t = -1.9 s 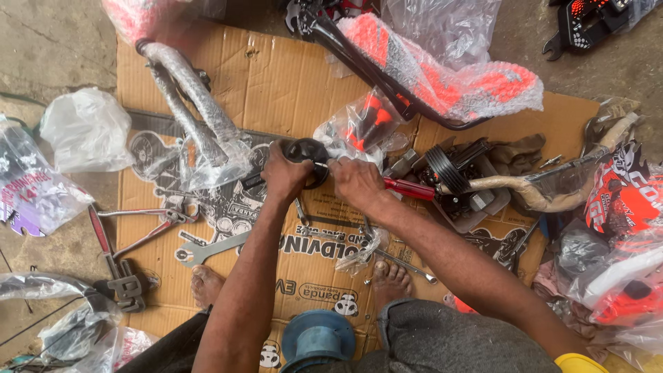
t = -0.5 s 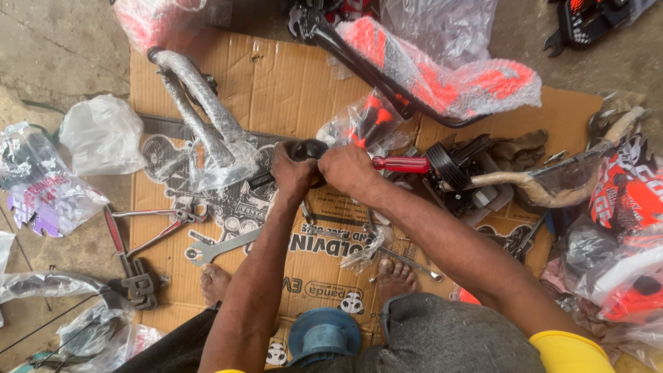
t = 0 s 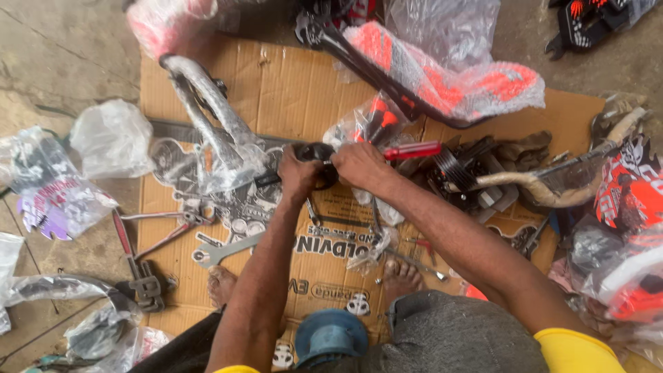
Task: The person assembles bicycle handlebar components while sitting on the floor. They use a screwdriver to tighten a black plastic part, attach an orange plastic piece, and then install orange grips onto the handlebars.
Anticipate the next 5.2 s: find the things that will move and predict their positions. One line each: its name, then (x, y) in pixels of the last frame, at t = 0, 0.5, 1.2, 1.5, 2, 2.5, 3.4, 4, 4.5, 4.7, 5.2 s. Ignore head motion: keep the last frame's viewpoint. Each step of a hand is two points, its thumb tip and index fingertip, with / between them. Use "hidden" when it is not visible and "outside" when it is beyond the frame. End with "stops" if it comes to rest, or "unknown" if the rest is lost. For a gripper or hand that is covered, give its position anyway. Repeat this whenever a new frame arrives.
black training wheel with bracket: (314, 164) (312, 163) (317, 164) (317, 164) (318, 165) (319, 165) (314, 172) (254, 201) (279, 208) (294, 195) (281, 224)
red-handled screwdriver: (400, 152) (377, 136) (401, 163) (398, 182) (397, 204) (398, 197) (396, 210) (394, 219) stops
left hand: (320, 163)/(303, 146) (321, 160)/(303, 146) (320, 162)/(304, 146) (318, 161)/(304, 147) (313, 150)/(303, 146) (311, 150)/(302, 146) (312, 159)/(299, 154) (236, 176)/(236, 162) (259, 180)/(266, 181) (277, 170)/(277, 171) (252, 205)/(258, 198)
right hand: (344, 167)/(344, 166) (338, 179)/(343, 170) (327, 190)/(344, 170) (317, 192)/(340, 168) (316, 197)/(346, 173) (321, 195)/(348, 172) (361, 179)/(362, 174) (401, 139)/(398, 114) (344, 203)/(343, 172) (330, 207)/(328, 184) (329, 203)/(327, 185)

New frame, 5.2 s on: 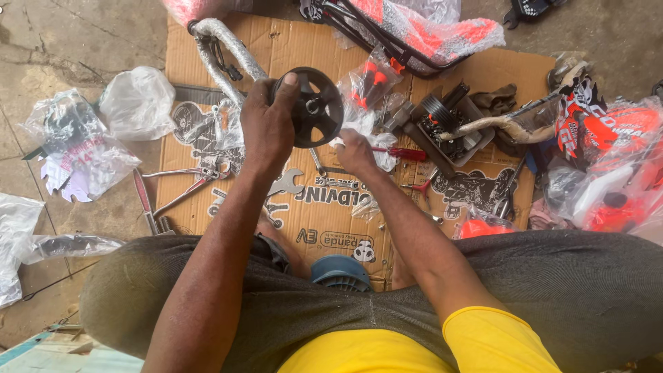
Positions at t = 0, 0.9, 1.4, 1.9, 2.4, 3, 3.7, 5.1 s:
black training wheel with bracket: (308, 107) (320, 77) (307, 67) (290, 55) (301, 57) (300, 58) (294, 67) (332, 94)
orange star-shaped hub cap: hidden hidden hidden (367, 58) (327, 76) (309, 61) (303, 70) (330, 95)
left hand: (289, 78)/(288, 91) (283, 43)/(309, 55) (268, 36)/(295, 47) (242, 31)/(273, 30) (285, 38)/(297, 26) (279, 37)/(292, 29) (276, 40)/(286, 42) (310, 64)/(312, 73)
right hand: (336, 143)/(333, 129) (380, 71)/(380, 50) (352, 83)/(346, 58) (374, 73)/(373, 51) (342, 85)/(330, 62) (323, 65)/(318, 39) (316, 93)/(305, 50) (333, 82)/(334, 56)

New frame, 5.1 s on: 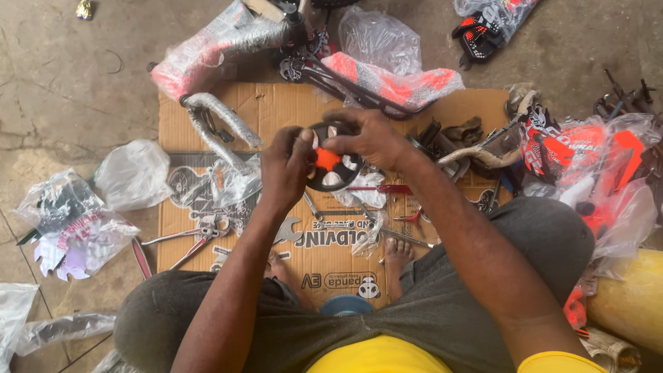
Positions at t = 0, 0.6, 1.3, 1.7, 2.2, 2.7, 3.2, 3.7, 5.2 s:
black training wheel with bracket: (329, 157) (427, 180) (429, 187) stops
orange star-shaped hub cap: (327, 159) (425, 179) (430, 187) stops
bubble-wrapped orange seat with black rack: (385, 86) (385, 86) (381, 82) (391, 84) (445, 64) stops
black bicycle handlebar: (492, 153) (492, 153) (492, 153) (492, 153) (498, 151) (493, 143) (464, 107) (295, 148) (171, 112)
brown paper and plastic wrapping: (490, 161) (490, 161) (490, 161) (490, 161) (488, 156) (471, 152) (436, 122) (303, 130) (200, 112)
left hand: (307, 135)/(307, 139) (345, 172)/(336, 164) (348, 178)/(337, 167) (359, 161)/(350, 148) (362, 143)/(356, 130) (348, 131)/(339, 122) (344, 146)/(329, 141) (311, 153)/(311, 138) (212, 101)/(239, 99)
right hand: (329, 148)/(325, 123) (420, 164)/(419, 154) (390, 112)/(389, 71) (417, 94)/(405, 57) (479, 137)/(469, 120) (468, 141)/(470, 142) (439, 137)/(435, 133) (327, 203)/(310, 205) (282, 235)/(286, 226)

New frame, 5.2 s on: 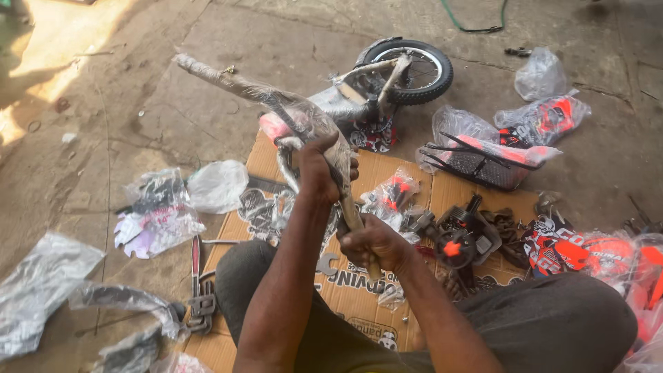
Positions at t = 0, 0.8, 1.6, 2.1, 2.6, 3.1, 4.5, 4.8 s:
black bicycle handlebar: (306, 130) (280, 88) (334, 132) (329, 127) (339, 110) (332, 134) (385, 146) (418, 156)
brown paper and plastic wrapping: (321, 135) (436, 173) (400, 185) (369, 183) (376, 176) (383, 193) (392, 166) (434, 158)
left hand: (330, 131)/(343, 136) (312, 118)/(310, 107) (328, 138)/(336, 131) (347, 136)/(330, 126) (369, 125)/(329, 108) (338, 112)/(324, 103) (349, 129)/(355, 137) (381, 142)/(374, 141)
right hand: (345, 241)/(347, 238) (408, 188)/(408, 180) (388, 207)/(390, 198) (364, 194)/(373, 181) (364, 205)/(369, 198) (388, 212)/(397, 204) (362, 198)/(372, 179) (392, 188)/(397, 179)

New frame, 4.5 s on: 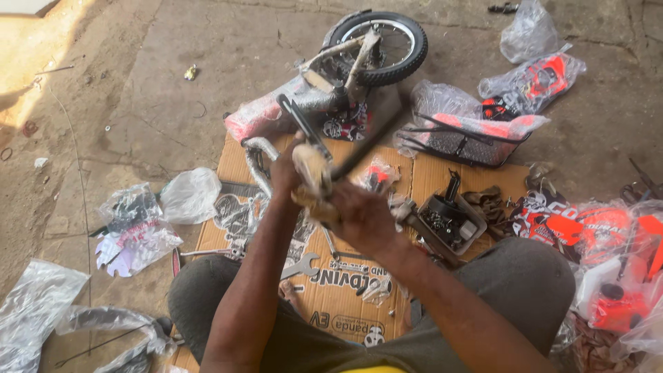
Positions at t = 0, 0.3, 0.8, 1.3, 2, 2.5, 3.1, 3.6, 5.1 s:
black bicycle handlebar: (321, 155) (358, 164) (335, 191) (311, 178) (325, 169) (246, 149) (324, 182) (309, 190) (312, 196)
brown paper and plastic wrapping: (314, 186) (362, 174) (339, 194) (398, 212) (344, 188) (516, 141) (347, 178) (317, 289) (434, 142)
left hand: (296, 133)/(307, 139) (330, 144)/(327, 142) (355, 162)/(352, 157) (244, 119)/(254, 123) (284, 129)/(291, 138) (167, 118)/(185, 138) (289, 148)/(305, 163) (247, 137)/(267, 153) (246, 137)/(274, 149)
right hand: (309, 211)/(319, 189) (342, 195)/(347, 185) (327, 211)/(348, 213) (411, 230)/(412, 223) (361, 182)/(351, 175) (478, 135)/(493, 128) (324, 186)/(324, 183) (325, 287)/(319, 293) (417, 147)/(420, 134)

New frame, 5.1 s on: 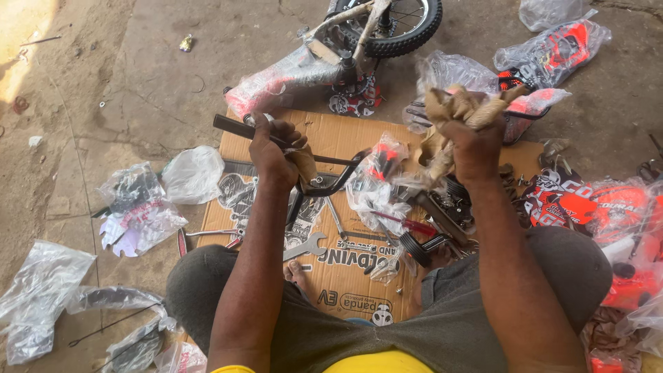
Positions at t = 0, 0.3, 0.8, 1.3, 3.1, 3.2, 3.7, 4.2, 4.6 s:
black bicycle handlebar: (321, 176) (330, 155) (335, 187) (328, 171) (321, 170) stops
brown paper and plastic wrapping: (456, 119) (346, 166) (431, 124) (412, 152) hidden hidden hidden hidden hidden
left hand: (251, 113)/(281, 126) (297, 113)/(325, 126) (273, 130)/(304, 141) (312, 138)/(296, 144) unknown
right hand: (437, 124)/(441, 110) (335, 185)/(339, 162) (421, 108)/(423, 101) (435, 106)/(422, 110) (167, 177)/(155, 171) (176, 169)/(168, 161) (478, 194)/(472, 182) (423, 121)/(426, 121) (423, 116)/(426, 108)

